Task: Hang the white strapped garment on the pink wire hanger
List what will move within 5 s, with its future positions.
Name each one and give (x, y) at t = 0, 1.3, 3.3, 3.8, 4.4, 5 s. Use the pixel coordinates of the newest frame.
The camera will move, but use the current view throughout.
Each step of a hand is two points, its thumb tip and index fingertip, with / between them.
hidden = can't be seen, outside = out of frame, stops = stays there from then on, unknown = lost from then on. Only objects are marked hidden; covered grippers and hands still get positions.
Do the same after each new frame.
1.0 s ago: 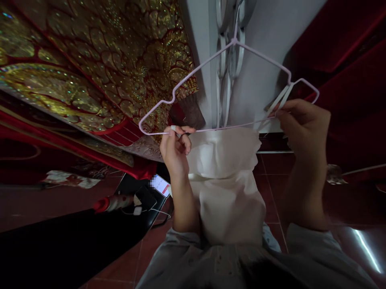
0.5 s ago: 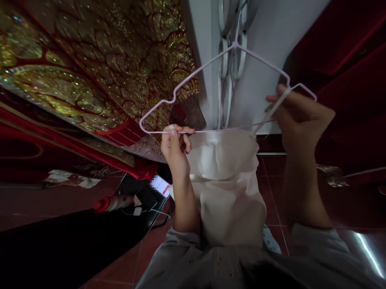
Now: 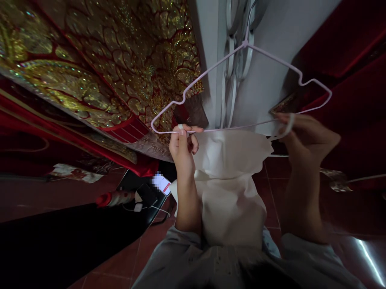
pink wire hanger: (242, 92) (237, 91) stops
white strapped garment: (229, 183) hidden (223, 183) (225, 185) (225, 183) (219, 183)
left hand: (184, 125)/(189, 132) (155, 121)/(166, 130) (167, 121)/(180, 132) (167, 123)/(181, 134) (168, 123)/(180, 133) (165, 129)/(146, 115)

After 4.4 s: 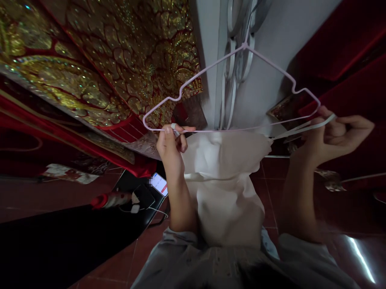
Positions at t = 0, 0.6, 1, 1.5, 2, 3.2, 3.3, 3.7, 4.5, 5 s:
left hand: (169, 123)/(180, 134) (165, 129)/(146, 115) (173, 105)/(158, 99) (155, 119)/(167, 132) (160, 119)/(170, 132) (167, 127)/(178, 128) (170, 126)/(179, 130) (174, 127)/(181, 134) (178, 128)/(185, 134) (169, 137)/(171, 134)
right hand: (313, 120)/(332, 120) (253, 136)/(260, 137) (252, 138)/(256, 139) (314, 120)/(333, 114) unknown

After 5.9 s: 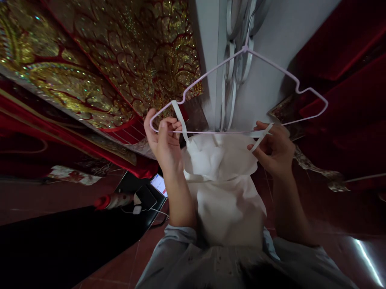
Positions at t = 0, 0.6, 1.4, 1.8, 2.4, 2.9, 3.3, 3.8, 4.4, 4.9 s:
pink wire hanger: (241, 94) (239, 95) (231, 96) (238, 95) (238, 95) (245, 94) (243, 94) stops
left hand: (165, 118)/(161, 112) (194, 123)/(191, 127) (186, 117)/(189, 107) (154, 123)/(167, 128) (148, 120)/(162, 135) (151, 121)/(164, 134) (167, 127)/(177, 133) (149, 127)/(170, 112) (181, 130)/(187, 137) (182, 131)/(187, 139)
right hand: (244, 147)/(252, 127) (242, 146)/(250, 128) (237, 145)/(242, 131) (274, 131)/(280, 121) (293, 92)/(304, 86) (289, 100)/(301, 85) (228, 147)/(223, 133) (232, 144)/(225, 134) (268, 135)/(278, 118) (312, 105)/(318, 84)

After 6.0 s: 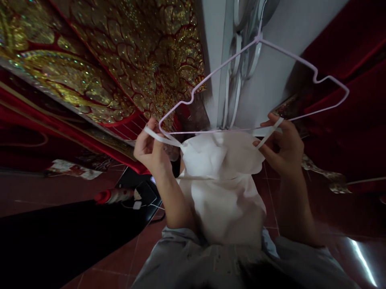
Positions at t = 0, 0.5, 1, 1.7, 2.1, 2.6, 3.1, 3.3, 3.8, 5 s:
pink wire hanger: (255, 90) (254, 91) (241, 90) (246, 90) (246, 89) (244, 90) (241, 91) (248, 90) (253, 88) (246, 89)
left hand: (167, 131)/(155, 124) (192, 116)/(176, 96) (164, 123)/(174, 131) (167, 124)/(179, 133) (187, 128)/(198, 137) (161, 123)/(172, 123) (171, 119)/(180, 134) (175, 118)/(181, 134) (182, 123)/(188, 134) (166, 119)/(176, 134)
right hand: (250, 145)/(266, 117) (247, 146)/(259, 126) (312, 121)/(334, 105) (253, 139)/(252, 124) (233, 145)/(234, 131) (234, 144)/(233, 130) (279, 126)/(282, 117) (313, 103)/(329, 77) (259, 134)/(265, 119) (292, 128)/(320, 106)

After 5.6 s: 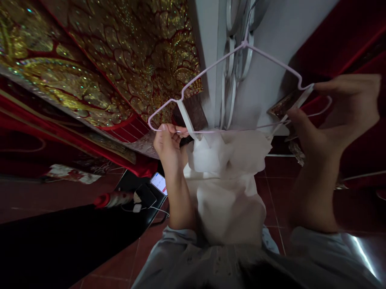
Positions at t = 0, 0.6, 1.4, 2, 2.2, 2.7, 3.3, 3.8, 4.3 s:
pink wire hanger: (242, 92) (240, 92) (244, 89) (244, 89) (237, 91) (232, 93) (232, 90) (242, 90) (231, 91)
left hand: (160, 116)/(172, 134) (161, 118)/(173, 135) (183, 130)/(197, 133) (154, 124)/(169, 122) (171, 124)/(183, 134) (161, 120)/(175, 134) (168, 125)/(177, 129) (186, 120)/(171, 114) (163, 123)/(172, 129)
right hand: (289, 114)/(313, 86) (287, 112)/(302, 103) (236, 142)/(234, 139) (234, 140)/(234, 141) (254, 133)/(254, 126) (284, 110)/(296, 77) (243, 140)/(242, 124) (245, 143)/(249, 128) (239, 146)/(241, 132)

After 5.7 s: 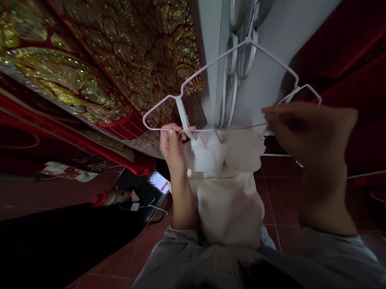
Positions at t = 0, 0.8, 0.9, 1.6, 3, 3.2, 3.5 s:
left hand: (171, 127)/(178, 132) (199, 131)/(204, 135) (187, 128)/(194, 129) (171, 119)/(180, 129) (150, 115)/(141, 109) (179, 109)/(167, 113) (180, 106)/(167, 98)
right hand: (267, 120)/(258, 117) (237, 128)/(238, 127) (236, 126)/(237, 128) (276, 118)/(282, 113) (247, 139)/(251, 128) (242, 141)/(248, 130) (237, 144)/(243, 130)

